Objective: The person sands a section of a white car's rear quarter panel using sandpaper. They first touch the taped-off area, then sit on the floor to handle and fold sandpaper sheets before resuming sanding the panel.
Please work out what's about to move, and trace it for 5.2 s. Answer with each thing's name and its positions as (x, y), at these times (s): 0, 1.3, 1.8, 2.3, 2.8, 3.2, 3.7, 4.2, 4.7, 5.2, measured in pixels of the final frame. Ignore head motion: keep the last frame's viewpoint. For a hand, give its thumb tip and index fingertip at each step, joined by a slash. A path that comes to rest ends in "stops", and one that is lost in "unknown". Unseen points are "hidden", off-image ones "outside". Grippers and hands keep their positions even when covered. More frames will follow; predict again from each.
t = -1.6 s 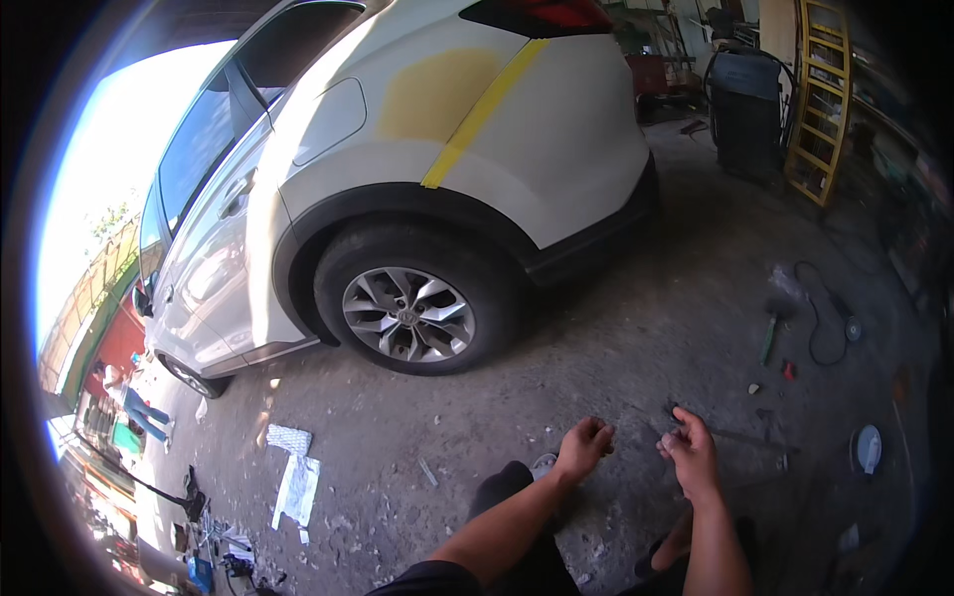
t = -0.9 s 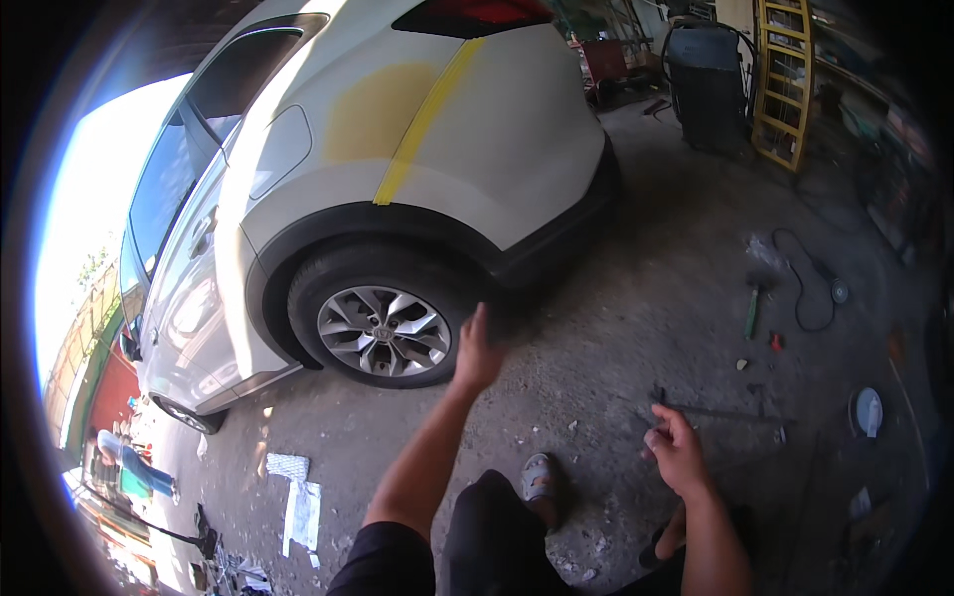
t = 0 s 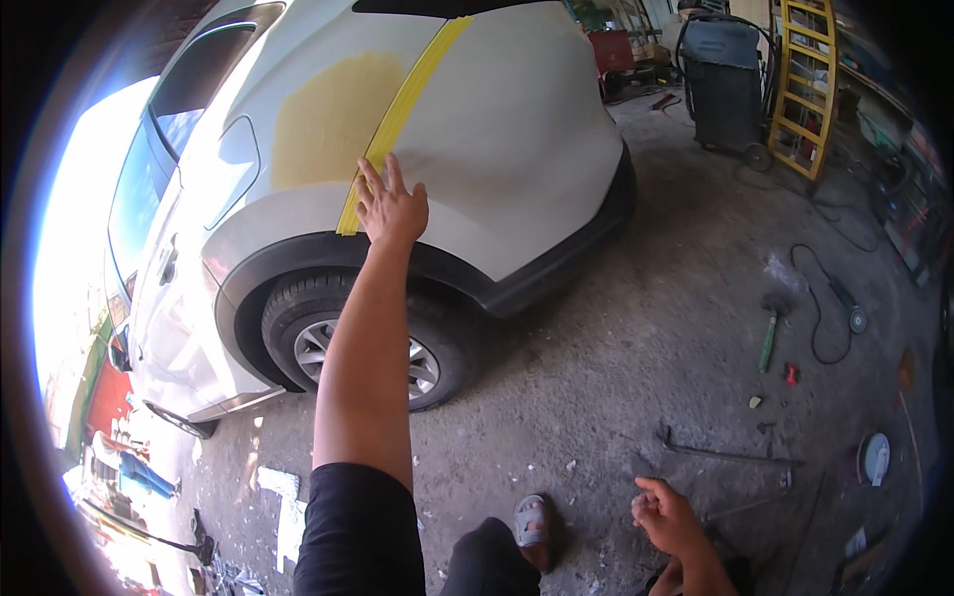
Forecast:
left hand: (418, 187)/(386, 157) (399, 182)/(359, 165) (390, 179)/(362, 164) (393, 183)/(367, 176) (379, 202)/(372, 207) (401, 199)/(387, 173) (401, 203)/(383, 175) (384, 185)/(365, 161) stops

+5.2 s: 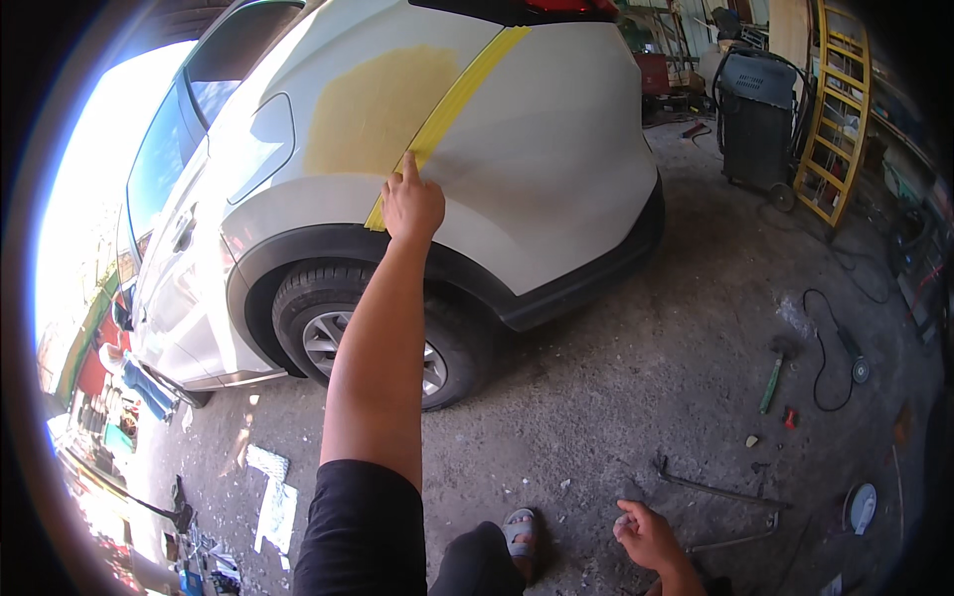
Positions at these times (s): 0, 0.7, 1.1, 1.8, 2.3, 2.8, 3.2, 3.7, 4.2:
left hand: (425, 183)/(406, 154) (423, 185)/(404, 165) (465, 244)/(457, 246) (515, 513)/(513, 509) (501, 516)/(499, 514) (488, 496)/(486, 497) (482, 488)/(484, 481) (447, 501)/(448, 496) (454, 510)/(452, 503)
right hand: (615, 528)/(621, 505) (615, 527)/(622, 504) (624, 528)/(626, 504) (633, 534)/(633, 515) (715, 581)/(716, 565) unknown

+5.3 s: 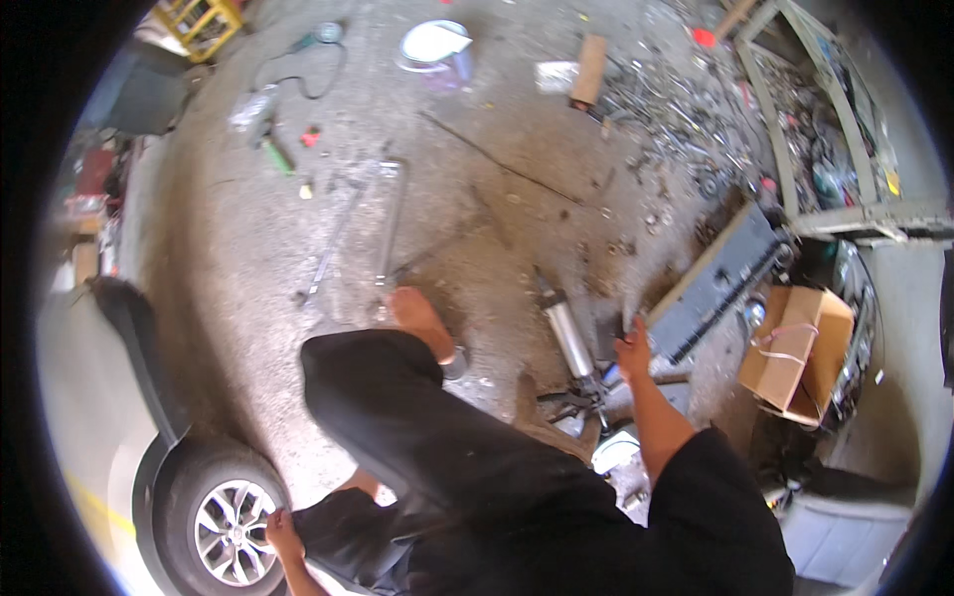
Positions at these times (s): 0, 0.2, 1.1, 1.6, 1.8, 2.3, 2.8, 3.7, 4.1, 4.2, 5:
dark metal putty spreader: hidden hidden (270, 526) (280, 505) (281, 498) (273, 494) (310, 543) (345, 533) (353, 530) (355, 530) (349, 521)
shiny grey metal putty spreader: (611, 331) (612, 296) (269, 499) (281, 482) (283, 476) (296, 470) (254, 470) (342, 487) (339, 485) (336, 485) (305, 452)
left hand: (283, 515)/(282, 511) (287, 514)/(286, 510) (272, 554)/(273, 533) (281, 522)/(274, 509) (281, 515)/(271, 500) (276, 513)/(266, 494) (291, 556)/(291, 539) (314, 529)/(317, 521) (320, 526)/(324, 518) (323, 526)/(327, 518) (315, 527)/(330, 512)
right hand: (617, 343)/(634, 318) (620, 315)/(639, 288) (292, 514)/(233, 491) (287, 494)/(248, 472) (285, 485)/(250, 464) (276, 476)/(243, 458) (245, 474)/(216, 465) (327, 501)/(303, 499) (322, 500)/(297, 496) (319, 499)/(294, 494) (285, 460)/(264, 452)

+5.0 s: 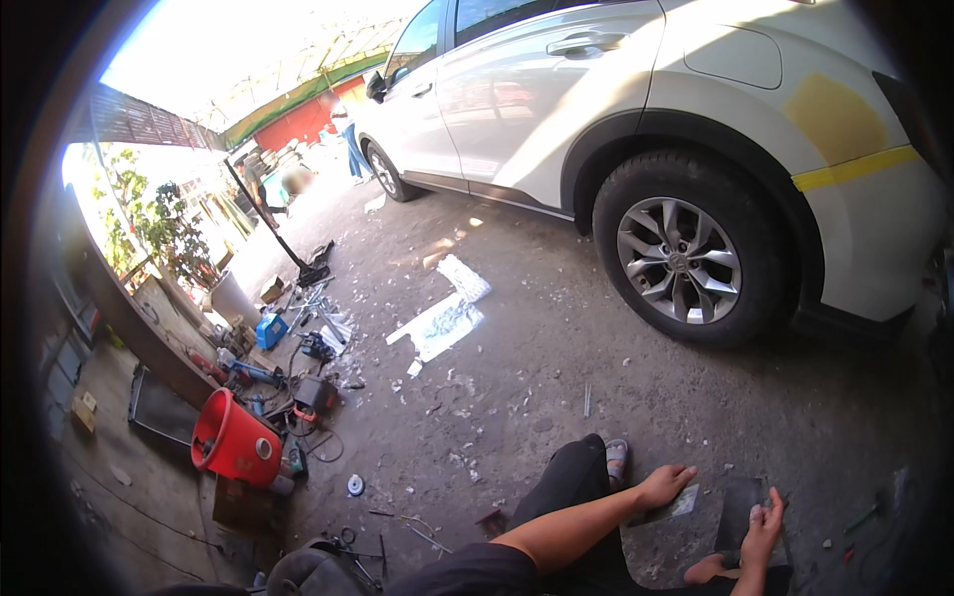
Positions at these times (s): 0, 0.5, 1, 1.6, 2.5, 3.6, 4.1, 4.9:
dark metal putty spreader: (671, 504) (682, 489) (687, 489) (685, 504) (678, 504) (677, 475) (678, 501) (689, 462)
shiny grey metal putty spreader: (739, 514) (747, 505) (738, 476) (727, 467) (756, 488) (711, 516) (714, 499) (727, 497)
left hand: (695, 470)/(686, 483) (685, 464)/(685, 467) (680, 467)/(683, 474) (693, 472)/(691, 476) (700, 469)/(689, 483) (697, 463)/(691, 476) (702, 478)/(699, 488) (678, 443)/(683, 449)
right hand: (757, 510)/(773, 490) (762, 510)/(783, 486) (741, 488)/(767, 465) (730, 484)/(752, 454) (767, 498)/(789, 472) (722, 521)/(745, 485) (733, 503)/(751, 477) (741, 504)/(767, 479)

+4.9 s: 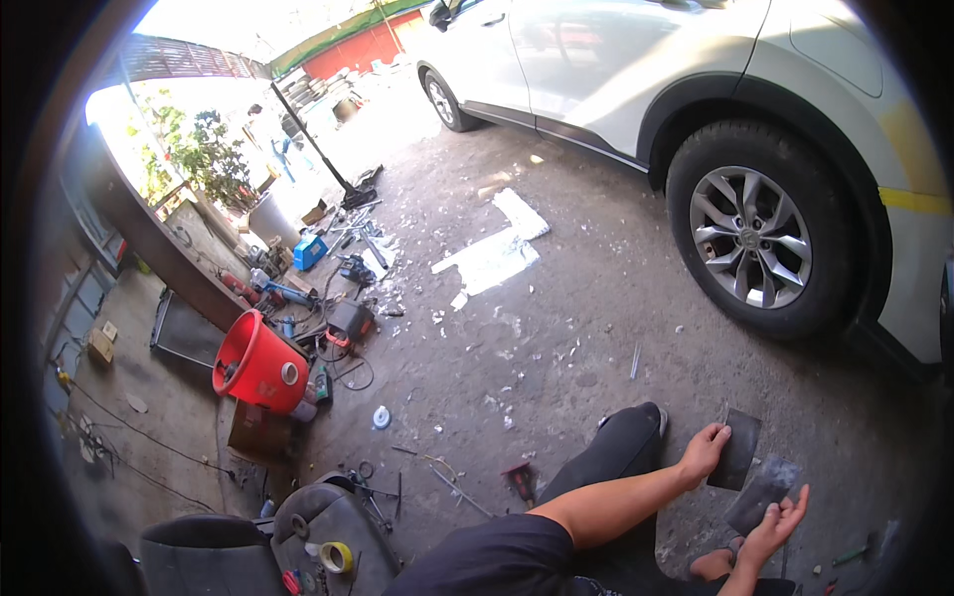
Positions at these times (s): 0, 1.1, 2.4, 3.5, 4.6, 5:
dark metal putty spreader: (735, 450) (744, 456) (736, 488) (708, 482) (736, 462) (746, 454)
shiny grey metal putty spreader: (763, 496) (738, 499) (771, 479) (758, 473) (732, 532) (719, 519)
left hand: (729, 429)/(731, 436) (742, 449)/(753, 443) (750, 463)/(761, 465) (715, 421)/(746, 459) (737, 454)/(743, 427) (740, 458)/(752, 419)
right hand: (775, 507)/(803, 488) (752, 496)/(777, 473) (768, 491)/(800, 475) (757, 491)/(789, 465) (744, 532)/(774, 511) (726, 525)/(767, 503)

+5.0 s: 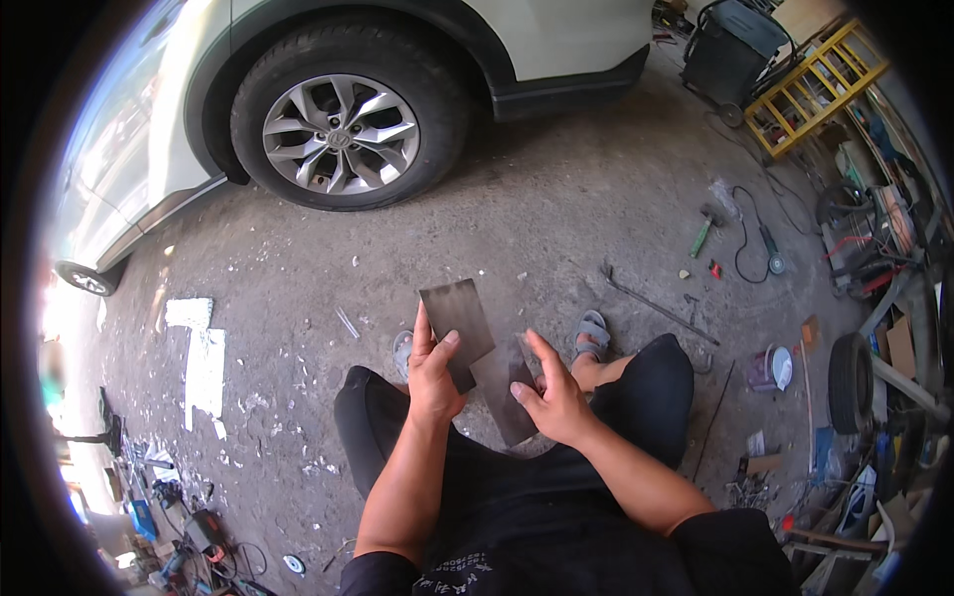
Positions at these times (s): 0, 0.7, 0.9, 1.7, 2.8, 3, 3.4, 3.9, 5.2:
dark metal putty spreader: (458, 325) (447, 321) (453, 322) (468, 322) (461, 318) (466, 319) (465, 333) (474, 391) (461, 344)
shiny grey metal putty spreader: (505, 390) (500, 420) (504, 388) (498, 419) (488, 426) (492, 413) (507, 380) (525, 349) (559, 359)
left hand: (453, 336)/(430, 293) (439, 345)/(415, 305) (449, 353)/(428, 312) (464, 381)/(464, 307) (456, 374)/(460, 316) (457, 371)/(459, 316) (469, 368)/(473, 333) (471, 395)/(471, 374) (450, 332)/(444, 316)
right hand: (519, 385)/(533, 332) (505, 396)/(506, 350) (514, 365)/(516, 323) (502, 387)/(499, 352) (489, 384)/(485, 345) (498, 371)/(496, 332) (522, 352)/(521, 315) (546, 329)/(544, 298) (579, 357)/(597, 303)

